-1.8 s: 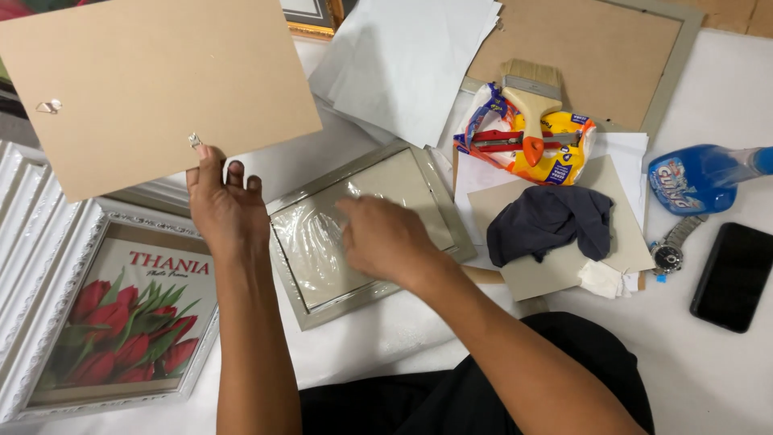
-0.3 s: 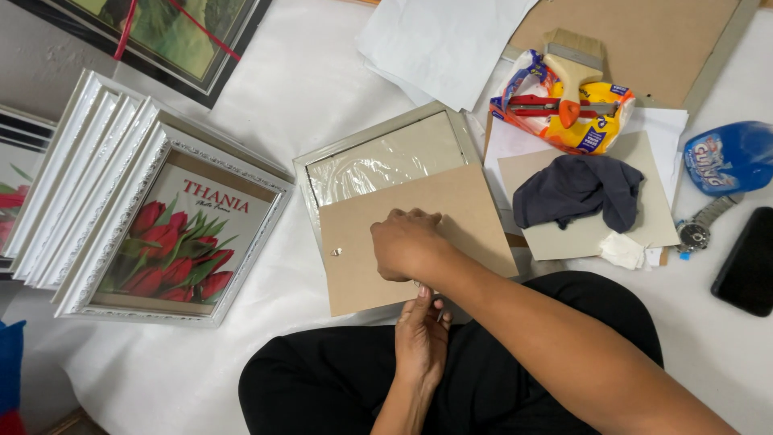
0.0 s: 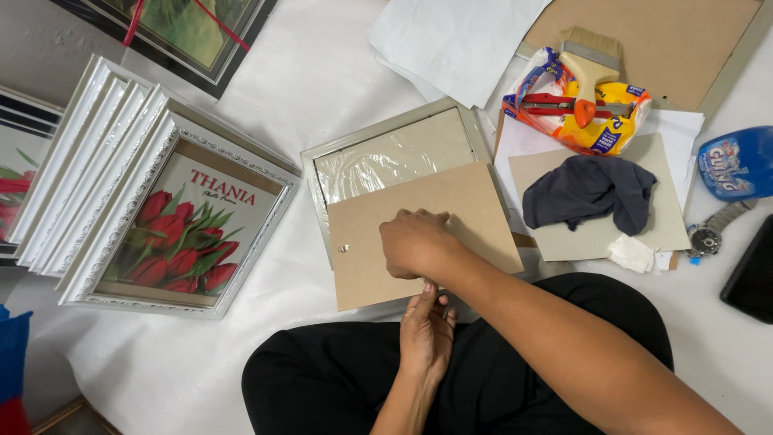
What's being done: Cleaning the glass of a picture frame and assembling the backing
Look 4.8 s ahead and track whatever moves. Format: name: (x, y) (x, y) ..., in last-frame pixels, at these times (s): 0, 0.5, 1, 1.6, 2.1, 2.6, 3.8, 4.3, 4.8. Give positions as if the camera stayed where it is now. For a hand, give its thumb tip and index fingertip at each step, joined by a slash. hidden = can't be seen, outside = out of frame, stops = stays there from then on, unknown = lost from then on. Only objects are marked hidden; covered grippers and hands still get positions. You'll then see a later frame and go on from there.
brown backing board with metal hangers: (423, 236) (426, 234) (422, 234) (421, 230) (422, 228) (421, 227) (421, 224) (420, 224) (429, 220)
right hand: (418, 262)/(405, 250) (422, 262)/(411, 253) (424, 261)/(415, 256) (419, 257)/(416, 256) (420, 255)/(419, 254) (429, 257)/(429, 256) (433, 244)/(431, 246) (466, 189)/(471, 183) (490, 151)/(514, 139)

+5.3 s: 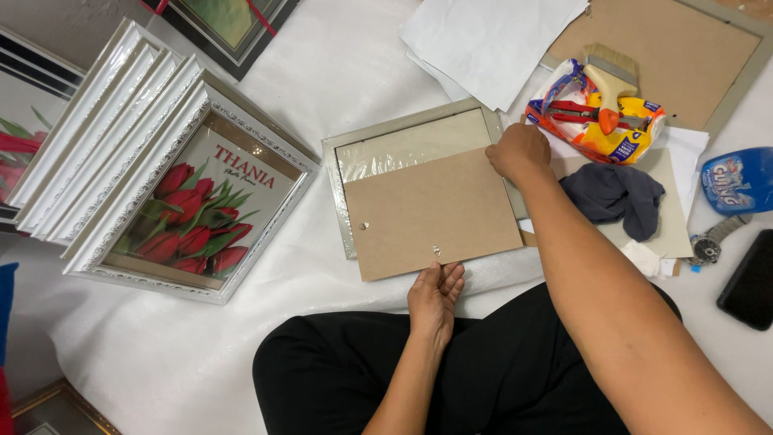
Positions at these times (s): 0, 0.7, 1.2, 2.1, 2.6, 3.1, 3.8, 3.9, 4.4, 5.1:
brown backing board with metal hangers: (432, 214) (425, 202) (424, 191) (424, 186) (421, 181) (418, 178) (418, 170) stops
left hand: (432, 263)/(442, 267) (427, 261)/(432, 254) (432, 257)/(425, 243) (427, 255)/(425, 240) (423, 250)/(425, 235) (416, 246)/(413, 234) (351, 208)/(334, 187) (352, 208)/(339, 187) (353, 207)/(341, 188) (368, 223)/(336, 185)
right hand: (494, 150)/(513, 148) (494, 167)/(511, 151) (492, 165)/(510, 150) (495, 164)/(512, 150) (493, 167)/(512, 151) (495, 170)/(507, 156) (494, 166)/(510, 149) (500, 156)/(519, 140) (500, 142)/(530, 122) (467, 196)/(478, 165)

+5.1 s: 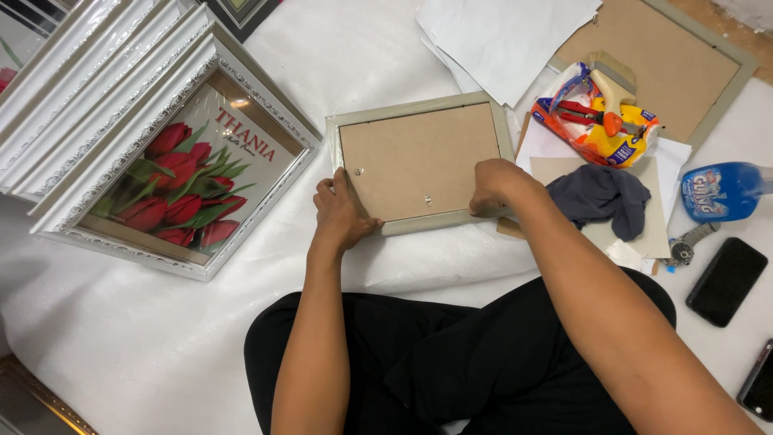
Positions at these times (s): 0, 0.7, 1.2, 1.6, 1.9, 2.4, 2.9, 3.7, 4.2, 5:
dark grey cloth: (600, 198) (600, 198) (600, 198) (600, 198) (600, 198) (600, 198) (600, 198) (593, 196) (602, 200) (447, 152)
left hand: (376, 215)/(344, 174) (387, 220)/(343, 165) (393, 218)/(351, 162) (391, 217)/(363, 174) (390, 217)/(363, 176) (391, 218)/(363, 176) (393, 216)/(365, 175) (384, 200)/(345, 168) (379, 196)/(342, 173) (357, 203)/(347, 199)
right hand: (472, 196)/(482, 168) (473, 212)/(484, 183) (478, 178)/(485, 149) (469, 177)/(470, 108) (468, 179)/(469, 115) (417, 186)/(409, 118) (400, 187)/(378, 128) (599, 218)/(610, 175) (623, 215)/(620, 188) (444, 165)/(451, 142)

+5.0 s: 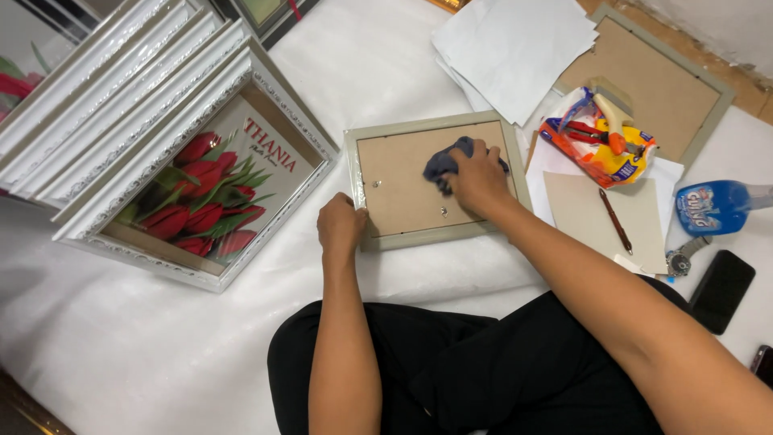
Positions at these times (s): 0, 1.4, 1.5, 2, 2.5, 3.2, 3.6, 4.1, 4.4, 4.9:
dark grey cloth: (452, 164) (515, 207) (511, 199) (501, 138) (424, 131) (354, 174) (457, 241) (580, 233) (631, 224) (540, 215)
left hand: (362, 213)/(352, 209) (386, 246)/(351, 207) (385, 246)/(348, 201) (386, 243)/(345, 192) (387, 243)/(348, 194) (378, 240)/(353, 205) (377, 223)/(350, 207) (378, 210)/(347, 206) (380, 206)/(348, 212) (380, 198)/(358, 214)
right hand: (447, 177)/(452, 157) (522, 201)/(532, 198) (519, 197)/(526, 191) (507, 141)/(507, 130) (430, 130)/(442, 124) (371, 181)/(369, 176) (461, 262)/(454, 252) (581, 230)/(581, 227) (622, 203)/(613, 210) (514, 198)/(519, 190)

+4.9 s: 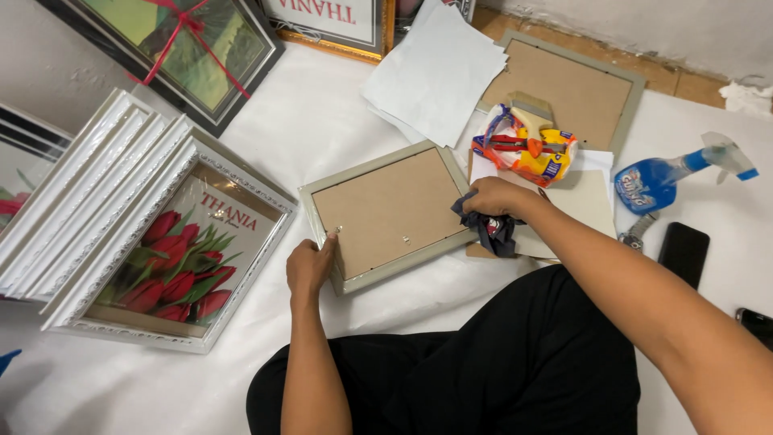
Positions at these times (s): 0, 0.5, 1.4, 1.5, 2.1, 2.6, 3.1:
brown backing board with metal hangers: (390, 214) (383, 212) (405, 222) (406, 223) (406, 196) (389, 187) (388, 179)
grey-green picture frame: (390, 215) (383, 214) (405, 225) (406, 226) (407, 197) (390, 188) (389, 180)
dark grey cloth: (487, 225) (479, 219) (517, 222) (522, 219) (515, 200) (470, 193) (465, 182)
left hand: (335, 238)/(321, 256) (325, 229)/(326, 246) (321, 236)/(320, 254) (323, 238)/(322, 254) (334, 236)/(334, 245) (349, 233)/(339, 238) (351, 224)/(323, 225)
right hand: (463, 213)/(471, 204) (455, 199)/(474, 195) (490, 198)/(500, 200) (495, 194)/(497, 197) (496, 170)/(489, 173) (449, 160)/(440, 157) (452, 141)/(439, 144)

